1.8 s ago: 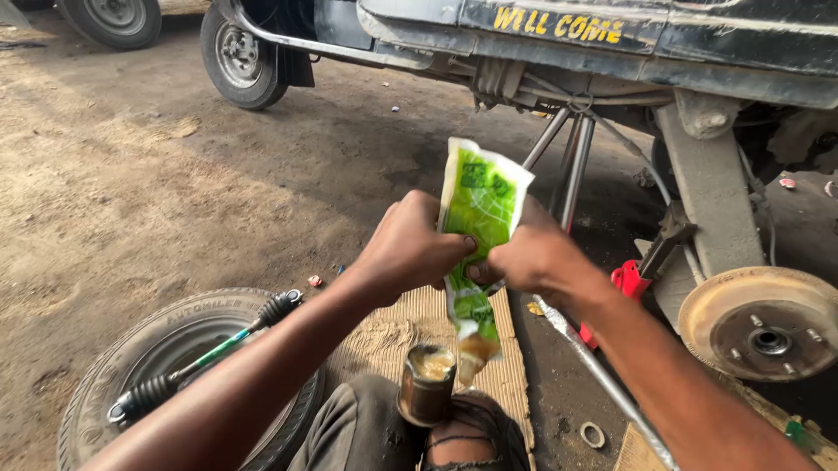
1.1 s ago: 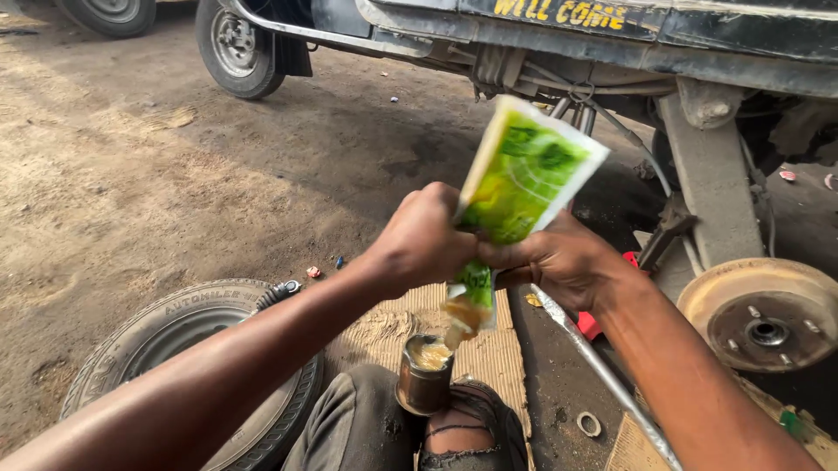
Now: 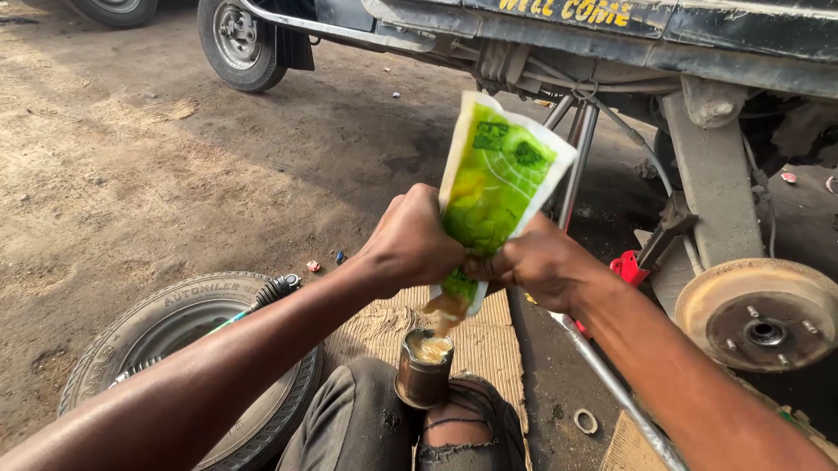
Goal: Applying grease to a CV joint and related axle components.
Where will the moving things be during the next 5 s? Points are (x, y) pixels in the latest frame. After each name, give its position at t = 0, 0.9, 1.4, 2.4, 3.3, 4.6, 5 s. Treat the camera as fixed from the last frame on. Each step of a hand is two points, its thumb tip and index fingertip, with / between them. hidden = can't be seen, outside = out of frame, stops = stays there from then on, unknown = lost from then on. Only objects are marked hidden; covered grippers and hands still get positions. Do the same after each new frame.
green grease pouch: (491, 199) (465, 201) (465, 194) (455, 189) (483, 182) (407, 174) (382, 178)
left hand: (463, 257)/(454, 240) (454, 267)/(453, 256) (462, 275)/(450, 253) (445, 277)/(449, 258) (446, 266)/(457, 245) (434, 256)/(435, 250) (442, 264)/(443, 247)
right hand: (478, 270)/(461, 239) (458, 266)/(449, 243) (469, 257)/(446, 237) (460, 272)/(447, 236) (460, 281)/(443, 241) (506, 257)/(505, 210) (486, 309)/(473, 247)

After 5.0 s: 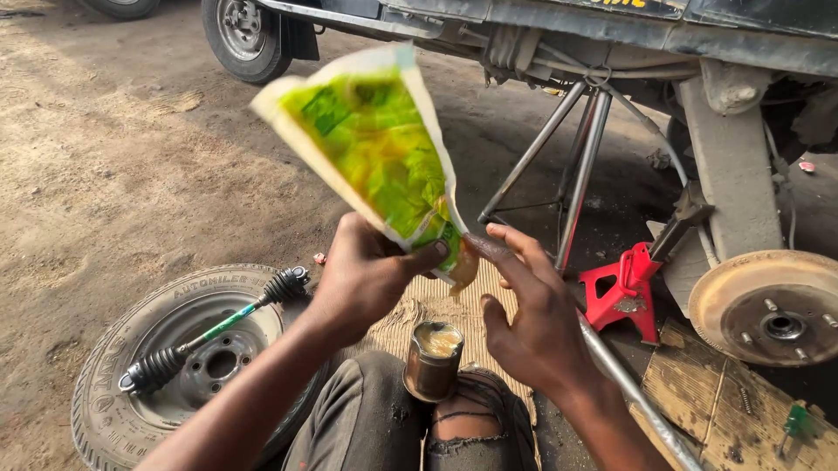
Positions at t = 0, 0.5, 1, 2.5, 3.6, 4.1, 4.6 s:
green grease pouch: (380, 164) (401, 243) (472, 294) (306, 321) (315, 309) (307, 315) (308, 318)
left hand: (442, 252)/(443, 235) (451, 266)/(449, 244) (441, 250)/(428, 252) (346, 285)/(374, 302) (358, 280)/(387, 296) (354, 279)/(382, 295) (357, 285)/(383, 298)
right hand: (488, 298)/(474, 235) (482, 309)/(458, 239) (484, 312)/(454, 263) (483, 376)/(412, 341) (530, 351)/(445, 332) (510, 370)/(437, 338) (403, 411)/(435, 330)

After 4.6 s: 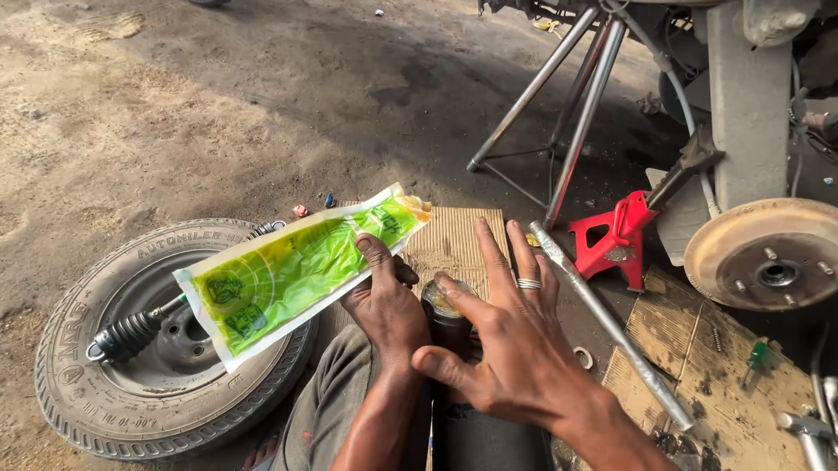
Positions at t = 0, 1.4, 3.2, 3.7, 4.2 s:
green grease pouch: (301, 272) (304, 234) (395, 272) stops
small coil spring: (712, 334) (712, 334) (712, 334) (696, 307) (581, 282)
left hand: (365, 234)/(393, 249) (356, 204)/(372, 211) unknown
right hand: (425, 367)/(450, 283) (530, 287)/(545, 225) (709, 323)/(737, 321) (700, 313)/(724, 307) (612, 284)/(638, 274)

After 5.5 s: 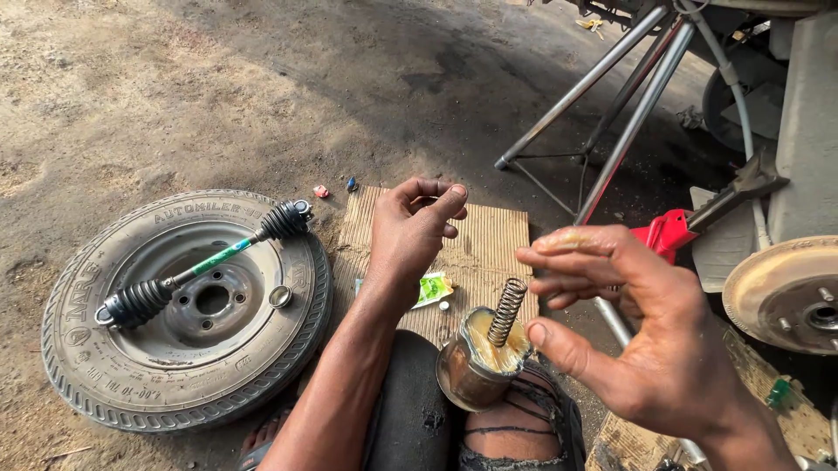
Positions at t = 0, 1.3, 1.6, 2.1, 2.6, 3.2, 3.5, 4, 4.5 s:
metal CV joint housing with shaft: (482, 358) (482, 358) (482, 358) (482, 358) (482, 358) (491, 354) (508, 331) (540, 311) (492, 337)
left hand: (463, 189)/(460, 194) (467, 197)/(464, 204) (468, 199)/(464, 206) (469, 199)/(466, 206) (470, 205)/(469, 214) (510, 412)/(456, 216) (539, 374)/(449, 206) (577, 341)/(480, 234) (527, 358)/(452, 275)
right hand: (533, 328)/(542, 248) (493, 432)/(510, 332) (489, 435)/(506, 337) (480, 437)/(508, 360) (497, 402)/(505, 316) (486, 462)/(498, 330) (509, 443)/(523, 298) (590, 446)/(585, 243) (479, 440)/(504, 304)

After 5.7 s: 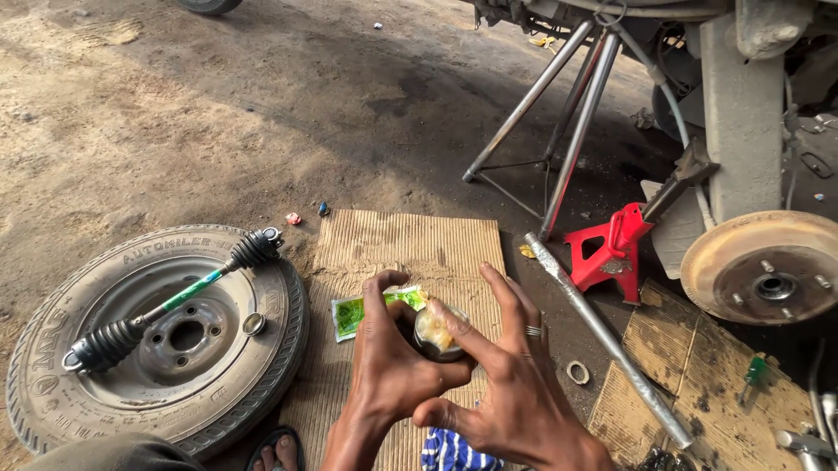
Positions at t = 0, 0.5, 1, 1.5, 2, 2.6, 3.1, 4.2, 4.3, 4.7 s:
metal CV joint housing with shaft: (441, 332) (436, 339) (451, 334) (449, 329) (440, 329) (443, 332) (434, 350) (443, 374) (447, 380) (450, 389)
left hand: (461, 362)/(403, 278) (458, 357)/(397, 268) (469, 347)/(409, 270) (492, 344)/(475, 324) (470, 341)/(433, 333) (475, 349)/(439, 332) (455, 383)/(452, 359) (438, 426)/(463, 396) (442, 429)/(461, 401) (446, 443)/(470, 411)
right hand: (433, 419)/(446, 316) (458, 386)/(506, 286) (445, 374)/(541, 246) (449, 369)/(529, 261) (493, 391)/(447, 297) (500, 371)/(456, 303) (521, 362)/(473, 329) (509, 378)/(470, 323) (481, 393)/(448, 330) (507, 373)/(454, 347)

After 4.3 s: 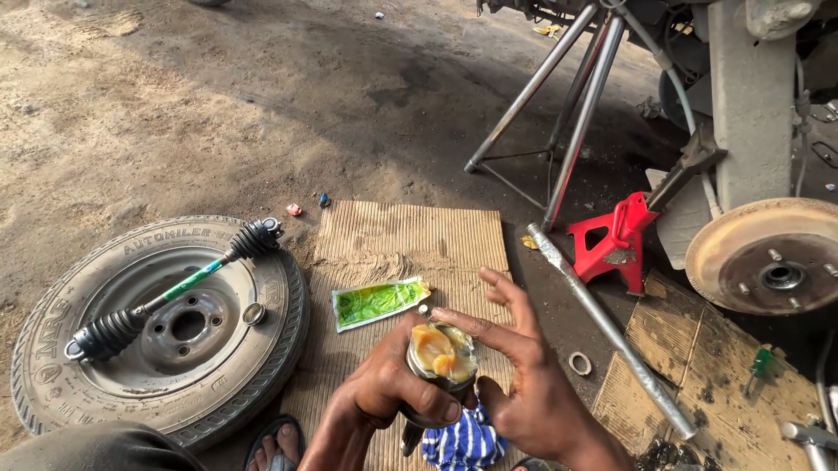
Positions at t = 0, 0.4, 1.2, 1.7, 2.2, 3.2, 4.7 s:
metal CV joint housing with shaft: (440, 365) (442, 374) (419, 356) (445, 324) (435, 325) (432, 367) (440, 377)
left hand: (435, 413)/(455, 385) (439, 426)/(464, 395) (424, 400)/(445, 370) (470, 343)/(445, 325) (460, 345)/(437, 318) (421, 417)/(455, 387) (411, 417)/(464, 398)
right hand: (474, 378)/(440, 314) (500, 357)/(447, 331) (523, 379)/(454, 347) (495, 387)/(449, 308) (502, 348)/(474, 263) (513, 382)/(447, 362) (489, 367)/(433, 343)

